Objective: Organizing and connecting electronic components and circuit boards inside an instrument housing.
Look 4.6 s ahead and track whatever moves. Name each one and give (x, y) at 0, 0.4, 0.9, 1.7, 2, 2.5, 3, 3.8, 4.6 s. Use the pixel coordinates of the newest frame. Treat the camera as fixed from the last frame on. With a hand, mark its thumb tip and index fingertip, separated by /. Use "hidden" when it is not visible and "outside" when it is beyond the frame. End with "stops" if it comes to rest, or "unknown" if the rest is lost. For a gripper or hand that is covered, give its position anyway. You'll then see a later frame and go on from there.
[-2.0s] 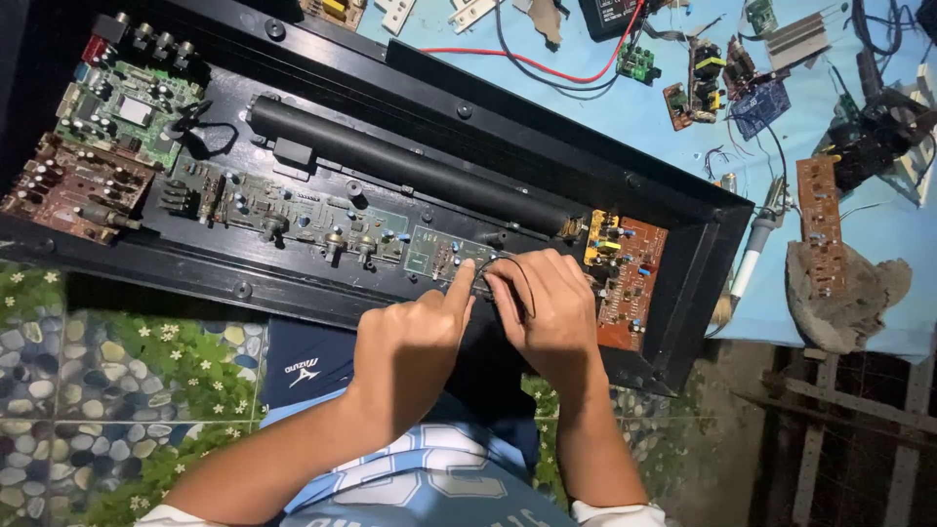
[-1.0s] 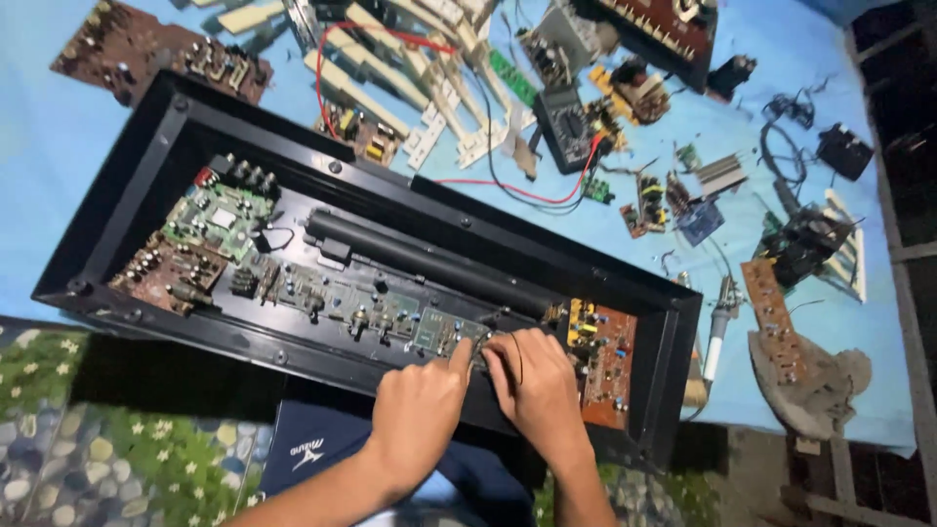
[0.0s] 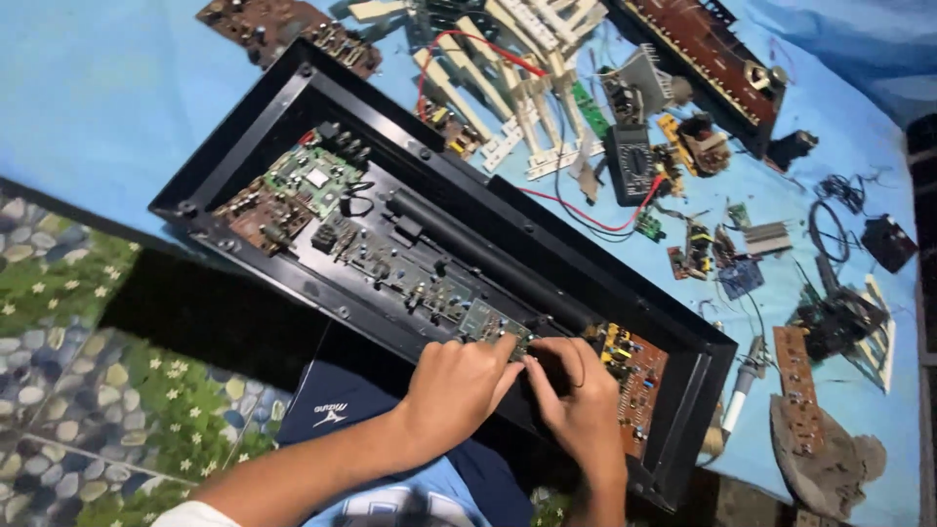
thin black wire: (577, 356) (526, 357) (541, 357) (470, 358) (474, 353) (470, 346) (463, 340) (454, 341) (475, 300)
left hand: (520, 368)/(500, 357) (516, 368)/(495, 373) (489, 377)/(464, 382) (469, 373)/(448, 376) (461, 371)/(436, 374) (445, 361)/(425, 372) (431, 345)/(433, 342) (433, 341)/(431, 364) (413, 311)/(415, 276)
right hand: (531, 359)/(534, 348) (526, 370)/(529, 354) (552, 349)/(551, 349) (475, 379)/(475, 360) (488, 356)/(484, 345) (486, 340)/(485, 336) (476, 342)/(474, 338) (464, 341)/(466, 339) (488, 305)/(489, 296)

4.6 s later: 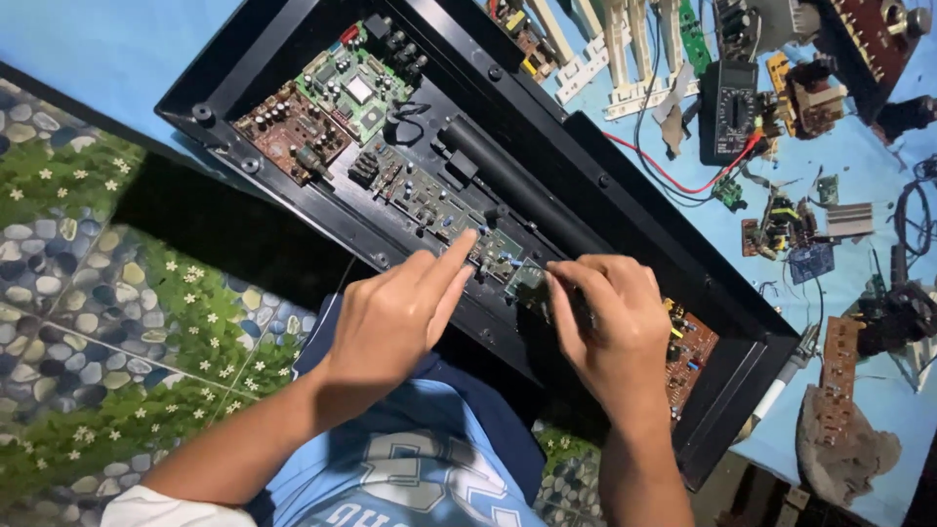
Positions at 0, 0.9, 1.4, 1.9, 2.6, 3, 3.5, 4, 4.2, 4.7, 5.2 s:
thin black wire: (539, 269) (520, 244) (520, 240) (519, 233) (513, 234) (512, 232) (513, 234) (510, 234) (515, 235) (525, 280) (527, 293)
left hand: (463, 273)/(472, 234) (439, 267)/(478, 234) (444, 267)/(478, 232) (455, 263)/(478, 233) (466, 256)/(476, 220) (459, 265)/(472, 221) (461, 266)/(464, 230) (459, 264)/(464, 230) (460, 264)/(466, 229) (497, 292)/(516, 265) (501, 299)/(518, 285)
right hand: (553, 278)/(556, 268) (531, 246)/(538, 240) (531, 246)/(535, 235) (529, 240)/(534, 232) (518, 237)/(532, 232) (519, 234)/(528, 232) (520, 238)/(529, 236) (516, 239)/(524, 237) (522, 240)/(530, 238) (543, 287)/(549, 276) (545, 307)/(546, 291)

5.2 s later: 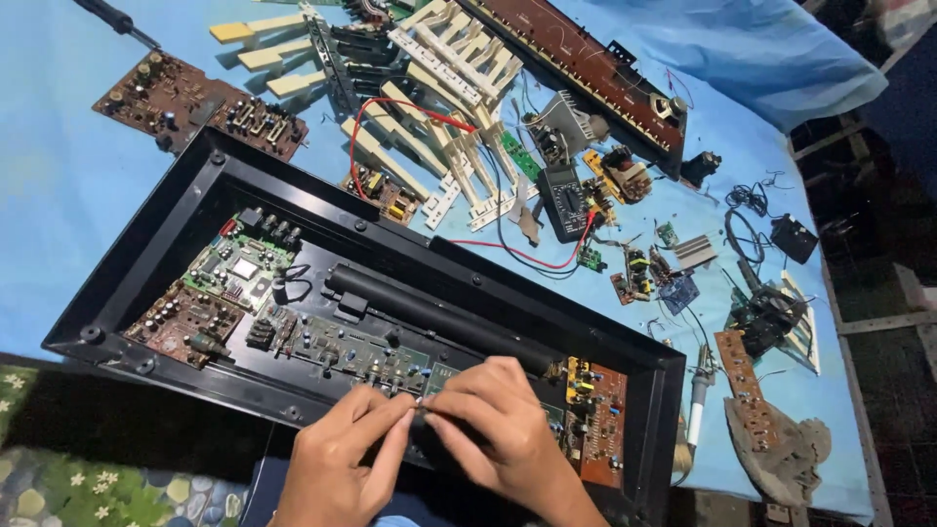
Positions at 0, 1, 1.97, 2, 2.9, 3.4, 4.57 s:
thin black wire: (420, 407) (466, 383) (412, 363) (412, 363) (405, 353) stops
left hand: (404, 418)/(416, 401) (306, 379)/(323, 381) (319, 379)/(320, 369) (317, 379)/(318, 369) (307, 386)/(310, 383) stops
right hand: (432, 416)/(430, 402) (478, 382)/(477, 379) (419, 364)/(416, 360) (418, 364)/(416, 360) (412, 352)/(410, 349) (407, 361)/(402, 356) (409, 362)/(407, 358)

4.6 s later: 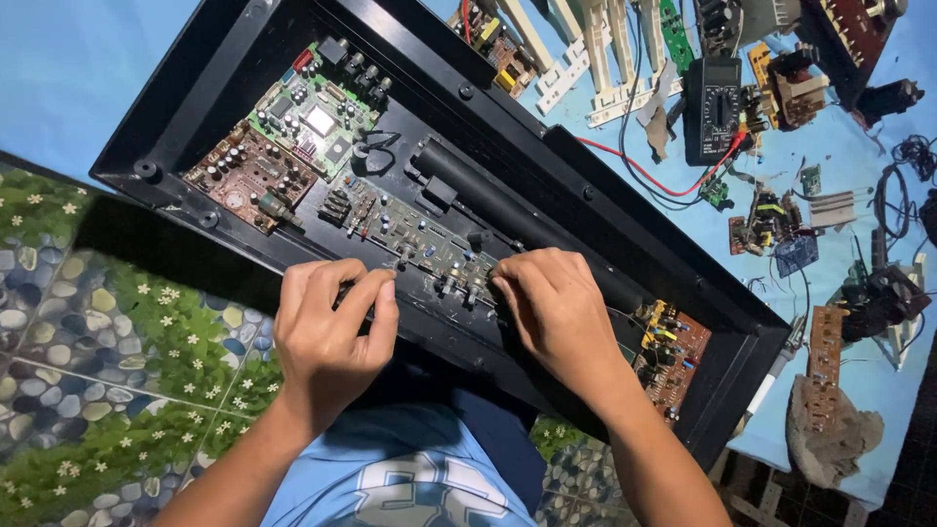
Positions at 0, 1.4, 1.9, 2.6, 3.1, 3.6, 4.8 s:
thin black wire: (490, 272) (484, 268) (500, 273) (503, 300) (490, 306) (491, 302) (492, 271)
left hand: (383, 278)/(388, 277) (412, 294)/(414, 271) (447, 306)/(444, 277) (488, 303)/(498, 299) (463, 302)/(475, 298) (455, 296)/(470, 295) (446, 288)/(451, 270)
right hand: (497, 277)/(495, 272) (488, 272)/(495, 268) (508, 279)/(511, 274) (515, 307)/(514, 304) (510, 314)/(510, 312) (510, 304)/(513, 301) (499, 275)/(506, 273)

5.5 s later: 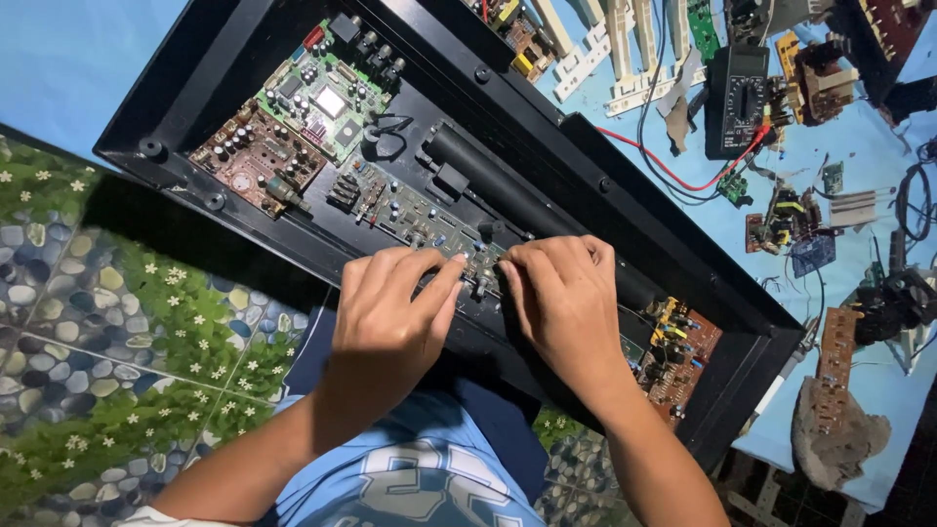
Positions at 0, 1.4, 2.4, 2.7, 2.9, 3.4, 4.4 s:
thin black wire: (498, 261) (500, 260) (512, 289) (513, 289) (502, 295) (499, 297) (515, 289)
left hand: (454, 280)/(461, 263) (451, 279)/(468, 267) (495, 299)/(496, 278) (498, 312)/(508, 287) (491, 308)/(494, 290) (476, 293)/(488, 279) (432, 255)/(444, 252)
right hand: (505, 261)/(514, 262) (508, 256)/(517, 268) (524, 296)/(525, 294) (516, 298)/(520, 299) (512, 302)/(513, 299) (516, 306)/(517, 306) (525, 292)/(532, 295)

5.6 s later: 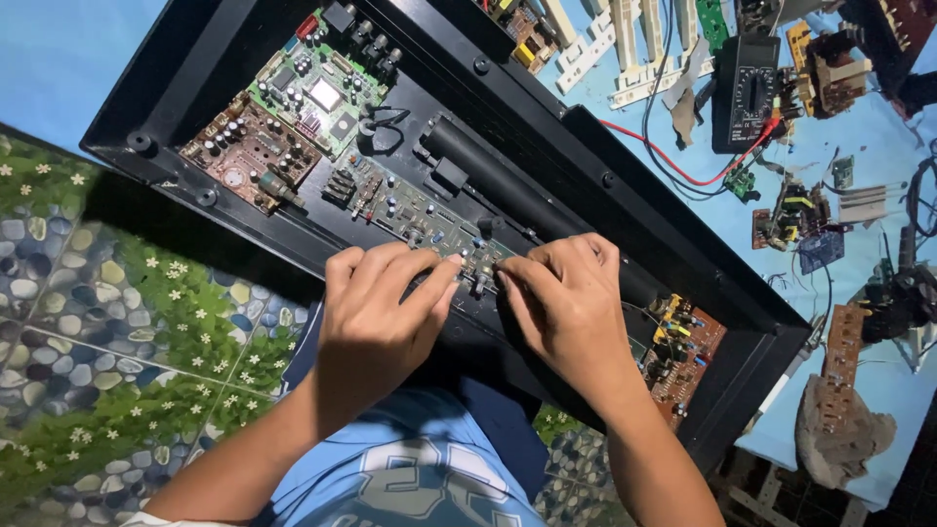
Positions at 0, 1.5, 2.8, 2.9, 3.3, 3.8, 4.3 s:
thin black wire: (495, 266) (618, 295) (620, 299) (620, 299) (632, 303) stops
right hand: (502, 273)/(509, 263) (499, 264)/(498, 258) (516, 271)/(492, 246) (516, 270)/(493, 244) (501, 279)/(505, 256) (514, 270)/(520, 261) (503, 261)/(515, 265)

